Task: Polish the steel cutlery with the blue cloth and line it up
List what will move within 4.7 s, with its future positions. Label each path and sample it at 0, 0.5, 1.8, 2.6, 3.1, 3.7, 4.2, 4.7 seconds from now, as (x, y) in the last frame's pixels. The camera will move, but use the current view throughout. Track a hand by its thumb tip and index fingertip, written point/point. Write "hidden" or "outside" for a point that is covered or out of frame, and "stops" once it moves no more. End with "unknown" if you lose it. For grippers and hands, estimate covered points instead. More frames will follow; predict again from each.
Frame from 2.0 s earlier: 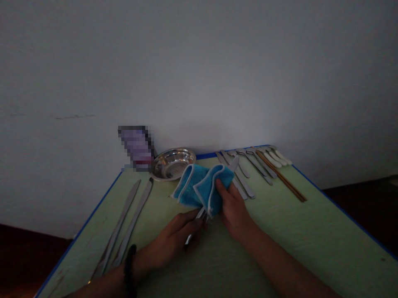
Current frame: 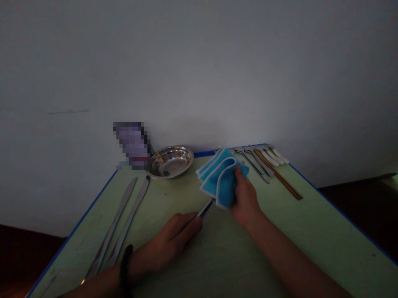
blue cloth with white trim: (221, 177) (211, 190) (229, 174) (228, 172) (218, 173) (207, 175) (203, 181) (206, 179)
steel table knife: (213, 201) (213, 197) (215, 202) (215, 200) (204, 196) (203, 200) (199, 208) (203, 206)
left hand: (205, 221)/(202, 238) (202, 221)/(202, 235) (204, 227)/(183, 253) (196, 231)/(180, 245) (202, 219)/(201, 226) (193, 235)/(192, 230) (187, 246)/(186, 240) (198, 226)/(185, 246)
right hand: (236, 165)/(228, 168) (225, 173)/(221, 175) (247, 163)/(230, 163) (246, 164)/(231, 166) unknown

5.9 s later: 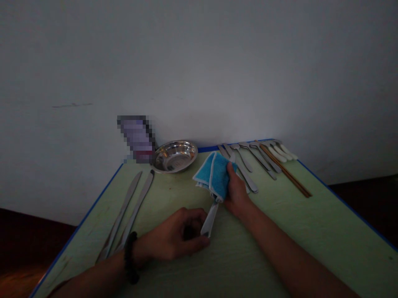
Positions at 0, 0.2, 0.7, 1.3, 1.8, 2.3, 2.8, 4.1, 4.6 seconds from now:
blue cloth with white trim: (214, 174) (207, 181) (216, 172) (207, 179) (203, 181) (208, 175) (206, 177) (219, 169) (215, 161)
steel table knife: (218, 200) (216, 184) (216, 200) (218, 180) (214, 174) (218, 177) (217, 178) (211, 190) (209, 196)
left hand: (211, 243)/(204, 239) (211, 225)/(207, 226) (203, 242)/(197, 240) (205, 209)/(201, 220) (201, 207)/(199, 215) (208, 213)/(199, 222) (206, 208)/(199, 224) (207, 209)/(199, 222) (206, 220)/(195, 234)
right hand: (228, 162)/(218, 166) (219, 165)/(211, 171) (229, 162)/(219, 166) (218, 166)/(212, 169) (201, 190)/(202, 174) (214, 170)/(208, 171) (206, 183)/(204, 173) (225, 162)/(221, 163) unknown

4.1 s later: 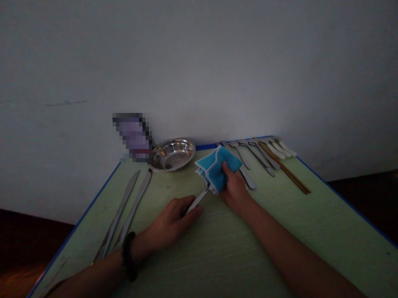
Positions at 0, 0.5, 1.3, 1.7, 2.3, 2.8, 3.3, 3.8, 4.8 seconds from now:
blue cloth with white trim: (217, 167) (213, 159) (205, 143) (207, 147) (210, 152) (189, 168) (217, 145) (199, 157) (208, 152)
steel table knife: (208, 188) (207, 194) (201, 170) (194, 177) (205, 178) (196, 177) (210, 173) (199, 180) (204, 179)
left hand: (204, 207)/(196, 220) (204, 218)/(192, 232) (192, 191)/(188, 216) (189, 192)/(188, 215) (195, 195)/(189, 222) (194, 191)/(190, 214) (196, 199)/(186, 223) (191, 195)/(180, 218) (195, 201)/(187, 225)

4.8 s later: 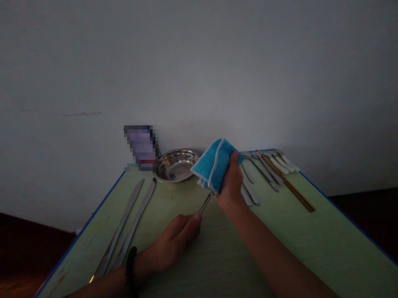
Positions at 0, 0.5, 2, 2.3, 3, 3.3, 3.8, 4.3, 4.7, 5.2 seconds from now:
blue cloth with white trim: (215, 165) (201, 174) (188, 188) (200, 172) (233, 156) (194, 183) (229, 160) (252, 152) (242, 155) (208, 174)
steel table knife: (211, 193) (208, 191) (198, 189) (206, 189) (224, 185) (204, 189) (222, 188) (233, 182) (230, 181) (214, 182)
left hand: (202, 215)/(193, 241) (203, 211)/(194, 235) (197, 212)/(193, 218) (205, 214)/(199, 231) (206, 225)/(209, 233) (200, 213)/(198, 232) (207, 225)/(212, 223) (205, 227)/(209, 236) (205, 227)/(209, 238) (204, 217)/(206, 228)
right hand: (237, 151)/(219, 157) (223, 159)/(206, 169) (206, 165)/(192, 178) (221, 153)/(207, 165) (249, 144)/(234, 148) (212, 160)/(201, 175) (241, 146)/(230, 152) (261, 143)/(249, 142) (252, 143)/(239, 143) (222, 158)/(211, 163)

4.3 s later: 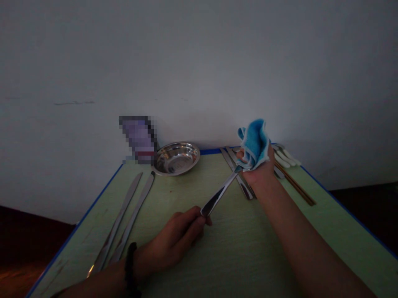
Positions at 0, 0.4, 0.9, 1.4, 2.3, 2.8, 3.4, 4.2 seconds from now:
blue cloth with white trim: (254, 145) (243, 147) (208, 167) (221, 161) (244, 149) (204, 171) (235, 150) (225, 150)
steel table knife: (234, 175) (231, 175) (214, 175) (210, 176) (230, 178) (212, 179) (226, 179) (221, 178)
left hand: (205, 220)/(209, 230) (205, 220)/(209, 231) (203, 210)/(206, 221) (201, 209)/(201, 224) (210, 228)/(191, 251) (209, 209)/(207, 228) (212, 220)/(204, 240) (209, 217)/(207, 215)
right hand: (263, 136)/(252, 133) (254, 135)/(241, 135) (222, 151)/(211, 156) unknown

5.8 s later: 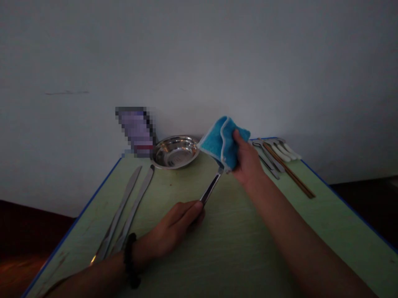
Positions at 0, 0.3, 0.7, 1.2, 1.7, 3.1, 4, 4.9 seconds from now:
blue cloth with white trim: (221, 142) (236, 142) (212, 160) (216, 151) (223, 146) (229, 143) (222, 168) (264, 200)
steel table knife: (220, 171) (222, 174) (208, 180) (217, 176) (223, 174) (228, 173) (219, 148) (196, 188)
left hand: (205, 203)/(198, 227) (204, 206)/(198, 230) (203, 201)/(198, 222) (207, 209)/(202, 229) (207, 214)/(202, 233) (213, 226)/(211, 240) (198, 199)/(199, 203) (173, 183)/(178, 207)
right hand: (236, 129)/(229, 131) (246, 132)/(232, 135) (222, 148)/(212, 155) (231, 138)/(223, 141) (241, 135)/(233, 137) (242, 129)/(229, 131) (214, 146)/(214, 157) (237, 192)/(240, 192)

